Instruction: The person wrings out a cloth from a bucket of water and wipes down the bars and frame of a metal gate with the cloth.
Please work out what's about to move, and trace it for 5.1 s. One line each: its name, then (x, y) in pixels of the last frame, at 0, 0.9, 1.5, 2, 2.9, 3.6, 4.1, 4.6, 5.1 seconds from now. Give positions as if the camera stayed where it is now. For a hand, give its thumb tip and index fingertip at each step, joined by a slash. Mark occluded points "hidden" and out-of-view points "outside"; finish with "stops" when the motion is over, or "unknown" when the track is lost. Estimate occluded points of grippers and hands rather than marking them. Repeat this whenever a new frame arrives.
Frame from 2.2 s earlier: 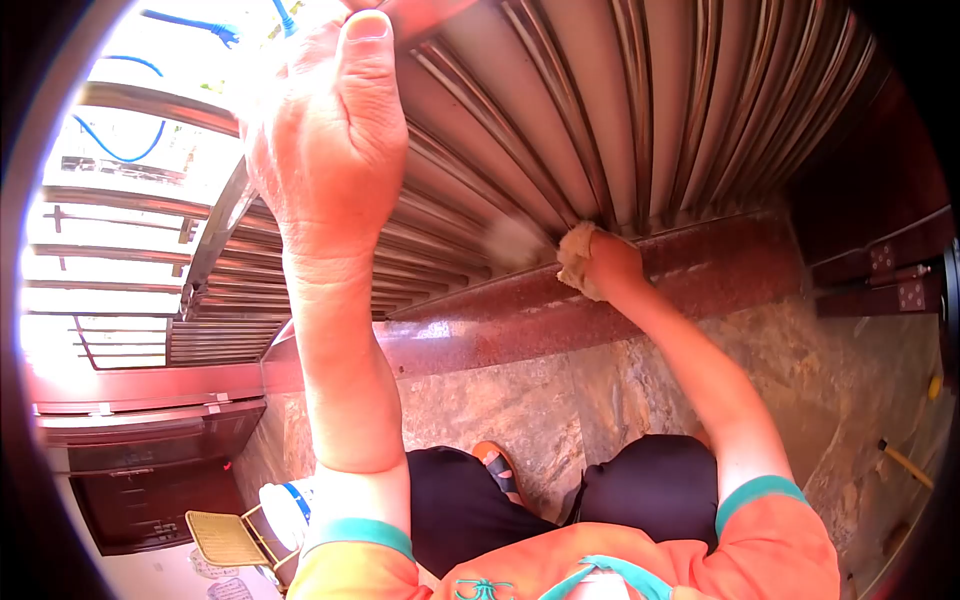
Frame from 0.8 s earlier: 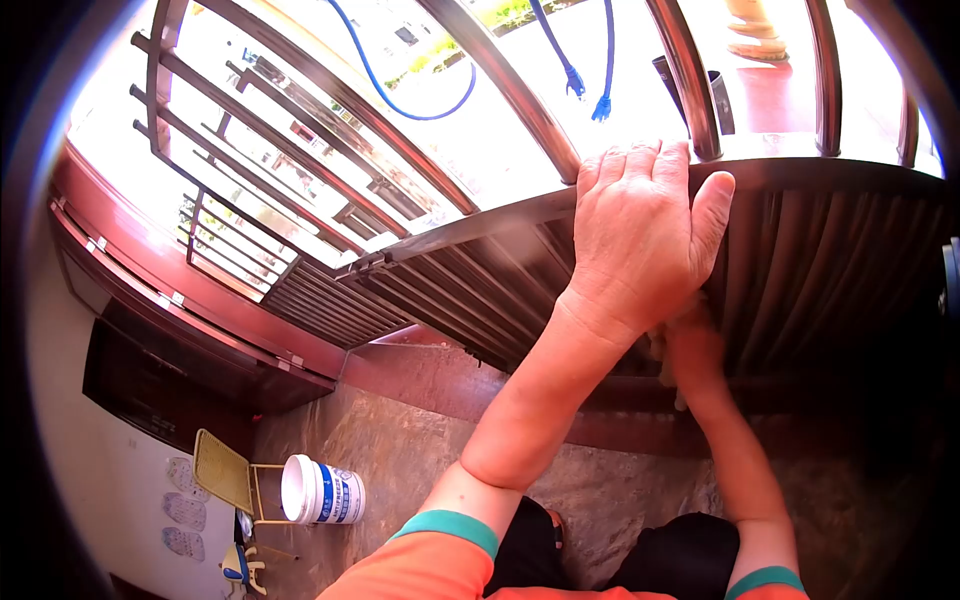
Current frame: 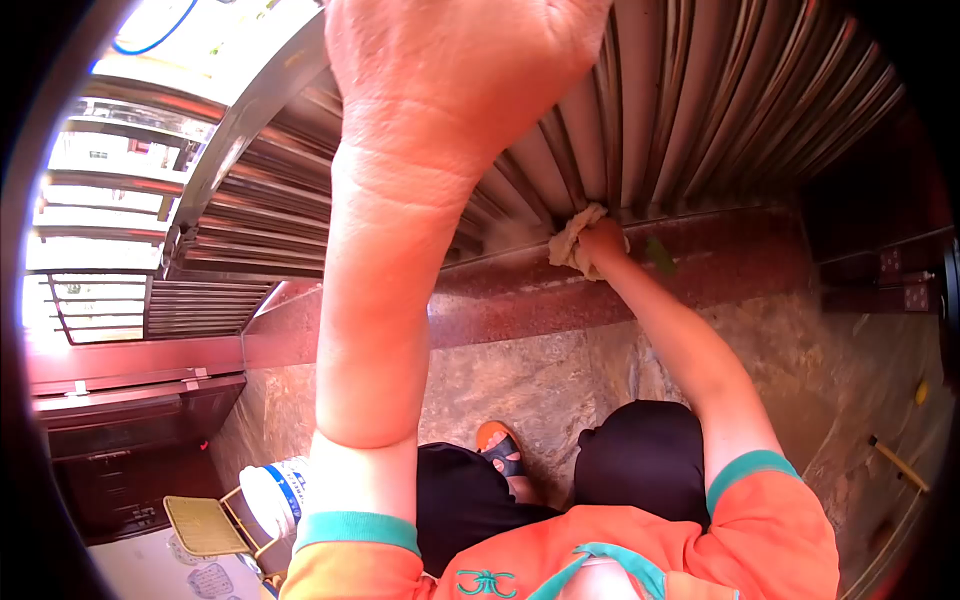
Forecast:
beige cleaning cloth: (574, 240) (524, 179) (560, 239) (419, 194) (522, 244) (339, 215) (451, 248) (448, 249) (414, 230)
left hand: outside (224, 137)/(241, 98) (240, 139)/(224, 113) (249, 133)/(216, 132) (244, 169)/(238, 148) (222, 145)/(254, 93) (229, 148)/(252, 96) (260, 134)/(234, 110) (255, 138)/(238, 117)
right hand: (581, 226)/(583, 228) (509, 189)/(512, 171) (550, 239)/(554, 234) (414, 184)/(428, 170) (524, 241)/(536, 227) (329, 247)/(336, 210) (442, 258)/(450, 242) (435, 247)/(442, 241) (411, 249)/(409, 231)

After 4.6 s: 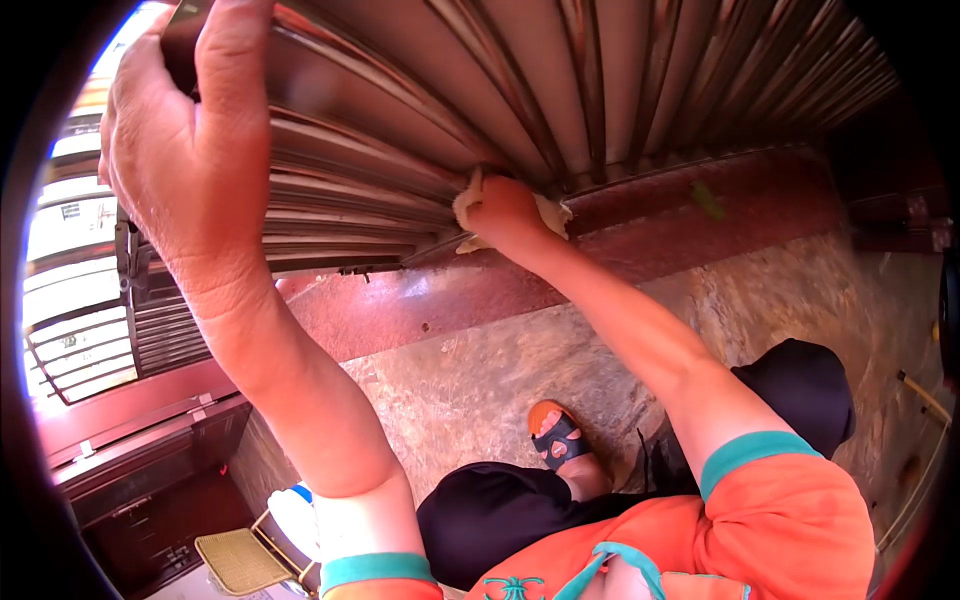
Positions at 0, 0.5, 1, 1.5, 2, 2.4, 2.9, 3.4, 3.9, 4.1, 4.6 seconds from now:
beige cleaning cloth: (487, 207) (454, 182) (513, 221) (468, 194) (479, 204) (494, 218) (491, 214) (293, 133) (475, 198) (505, 220) (353, 194)
left hand: outside/(205, 2) outside/(210, 8) outside/(185, 22) outside/(182, 21) outside/(187, 16) (290, 3)/(202, 22) outside/(205, 19) (169, 16)/(190, 16) unknown
right hand: (472, 205)/(477, 198) (451, 207)/(448, 184) (492, 229)/(499, 207) (463, 201)/(464, 185) (481, 204)/(476, 199) (493, 210)/(484, 203) (491, 212)/(497, 212) (315, 174)/(336, 142) (481, 207)/(481, 203) (510, 213)/(507, 214) (364, 228)/(371, 198)

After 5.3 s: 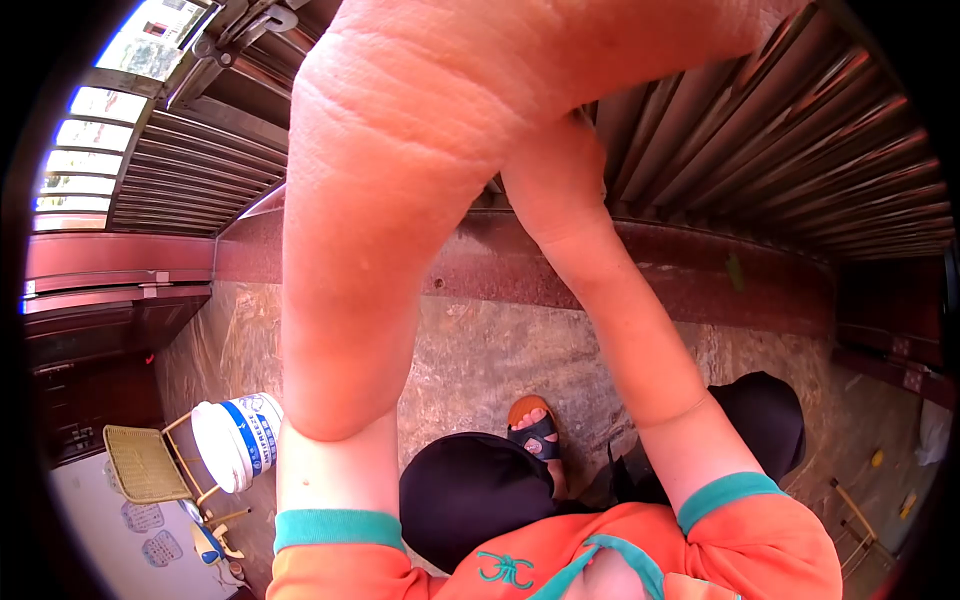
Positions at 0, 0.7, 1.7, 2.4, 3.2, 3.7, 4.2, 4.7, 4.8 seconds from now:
beige cleaning cloth: (533, 208) (538, 260) (295, 63) (478, 183) (431, 190) (334, 108) (475, 218) (446, 217) (445, 219)
left hand: (657, 21)/outside (583, 101)/(563, 32) (416, 4)/(324, 11) (505, 162)/(493, 161) (435, 183)/(433, 171) (386, 70)/(368, 54) (495, 199)/(490, 193) (474, 213)/(465, 211) (474, 213)/(464, 211)
right hand: (523, 114)/(534, 102) (539, 241)/(532, 232) (792, 111)/(812, 90) (787, 76)/(808, 94) (788, 74)/(811, 78) (788, 75)/(807, 83) (786, 76)/(812, 93) stops

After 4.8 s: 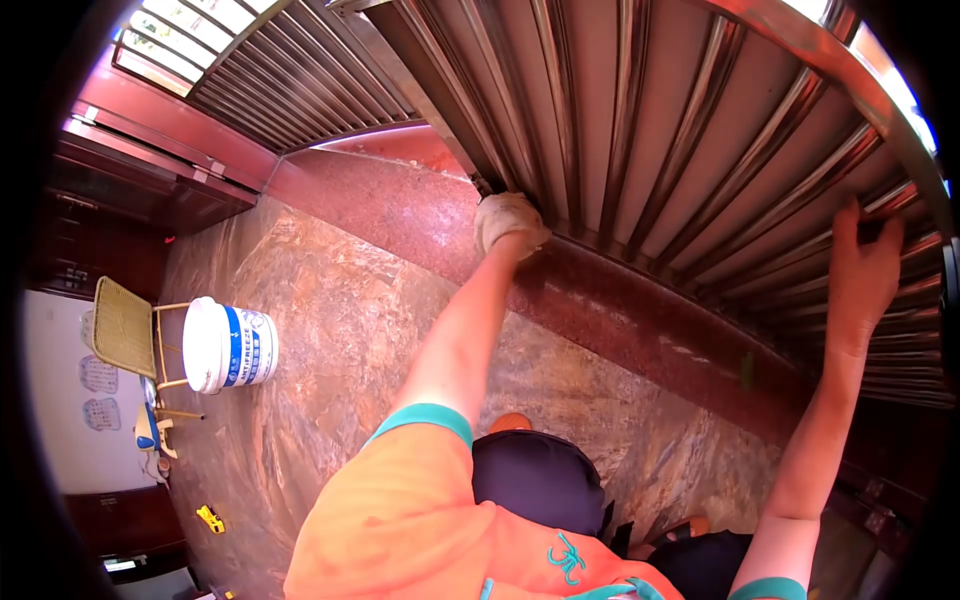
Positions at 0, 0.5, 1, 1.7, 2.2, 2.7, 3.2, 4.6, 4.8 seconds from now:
beige cleaning cloth: (510, 223) (506, 205) (434, 97) (500, 215) (520, 257) (515, 242) (513, 257) (507, 250) (534, 265)
left hand: (538, 229)/(529, 224) (524, 217)/(523, 211) (484, 64)/(452, 52) (499, 195)/(492, 195) (544, 252)/(543, 238) (533, 251)/(522, 229) (543, 254)/(541, 251) (528, 243)/(509, 224) (560, 261)/(548, 245)
right hand: (849, 198)/(867, 217) (847, 196)/(867, 215) (848, 196)/(869, 212) (850, 197)/(874, 213) (850, 198)/(876, 213) (854, 203)/(878, 214) (856, 202)/(881, 220) (867, 212)/(886, 238) (864, 211)/(886, 229)

